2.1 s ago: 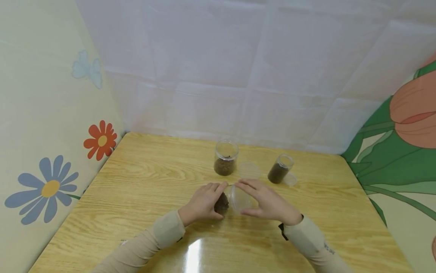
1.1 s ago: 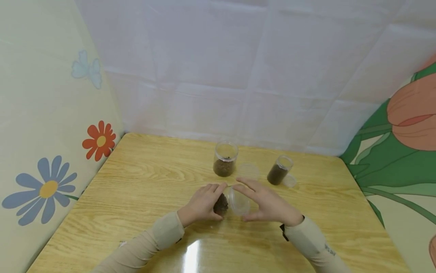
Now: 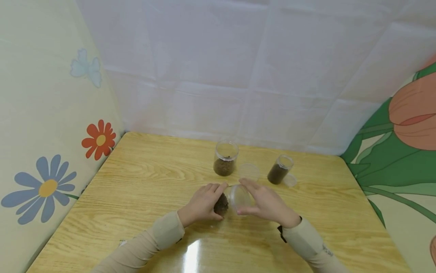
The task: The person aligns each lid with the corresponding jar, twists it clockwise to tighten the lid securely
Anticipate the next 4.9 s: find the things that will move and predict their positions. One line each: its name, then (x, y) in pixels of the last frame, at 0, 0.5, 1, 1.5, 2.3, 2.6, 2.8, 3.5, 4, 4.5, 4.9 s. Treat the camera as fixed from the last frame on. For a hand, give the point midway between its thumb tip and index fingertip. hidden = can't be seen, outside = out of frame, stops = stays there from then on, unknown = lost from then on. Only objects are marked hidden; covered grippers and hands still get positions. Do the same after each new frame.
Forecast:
wide clear jar of coffee beans: (223, 201) (224, 201) (224, 201) (223, 201) (223, 200) (223, 199) (222, 199) (215, 197) (212, 196) (209, 193) (207, 190)
wide translucent plastic lid: (240, 199) (239, 199) (240, 199) (239, 199) (238, 198) (235, 196) (232, 193) (218, 189) (213, 187) (210, 184) (207, 182)
left hand: (227, 203) (227, 203) (227, 203) (227, 203) (226, 202) (224, 201) (223, 200) (215, 197) (212, 198) (209, 193) (205, 191)
right hand: (240, 198) (239, 204) (239, 203) (239, 204) (239, 202) (241, 199) (245, 193) (255, 192) (254, 194) (257, 194) (259, 194)

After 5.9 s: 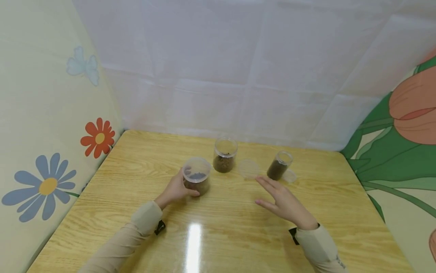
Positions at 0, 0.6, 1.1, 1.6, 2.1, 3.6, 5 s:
wide clear jar of coffee beans: (197, 178) (191, 172) (187, 168) (183, 163) (182, 159) (180, 154) (180, 155)
wide translucent plastic lid: (196, 170) (190, 163) (186, 159) (183, 154) (181, 150) (179, 145) (178, 145)
left hand: (196, 180) (190, 175) (186, 170) (183, 165) (182, 161) (174, 159) (197, 184)
right hand: (259, 191) (258, 192) (258, 192) (258, 193) (258, 195) (257, 196) (267, 203)

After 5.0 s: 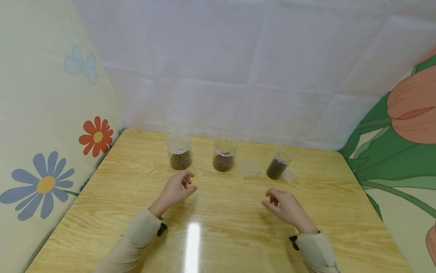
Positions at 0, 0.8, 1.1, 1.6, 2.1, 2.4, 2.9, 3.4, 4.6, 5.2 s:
wide clear jar of coffee beans: (224, 155) (224, 155) (224, 155) (224, 155) (224, 155) (224, 155) (224, 155) (224, 155) (223, 161) (222, 167)
left hand: (196, 183) (210, 170) (212, 166) (215, 162) (220, 158) (222, 155) (225, 153) (225, 153) (223, 161) (223, 166)

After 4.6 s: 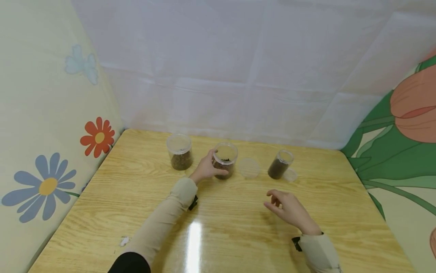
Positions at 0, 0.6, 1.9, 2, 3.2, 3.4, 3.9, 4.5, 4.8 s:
wide clear jar of coffee beans: (224, 162) (223, 167) (225, 179) (224, 180) (225, 190) (225, 191) (225, 195) (224, 199) (224, 199)
left hand: (224, 161) (224, 166) (225, 180) (225, 181) (225, 190) (225, 192) (224, 196) stops

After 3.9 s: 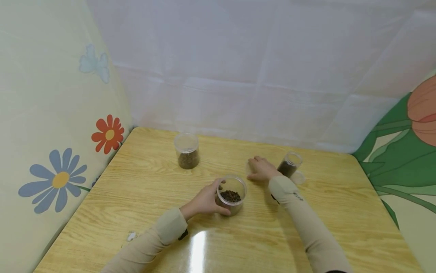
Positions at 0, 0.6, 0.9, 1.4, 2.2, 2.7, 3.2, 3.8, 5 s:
wide translucent plastic lid: (256, 169) (256, 169) (256, 169) (256, 169) (255, 169) (255, 171) (258, 172) (257, 175) (253, 183)
right hand: (251, 169) (250, 169) (251, 169) (252, 167) (252, 168) (252, 171) (255, 172) (254, 174) (250, 182)

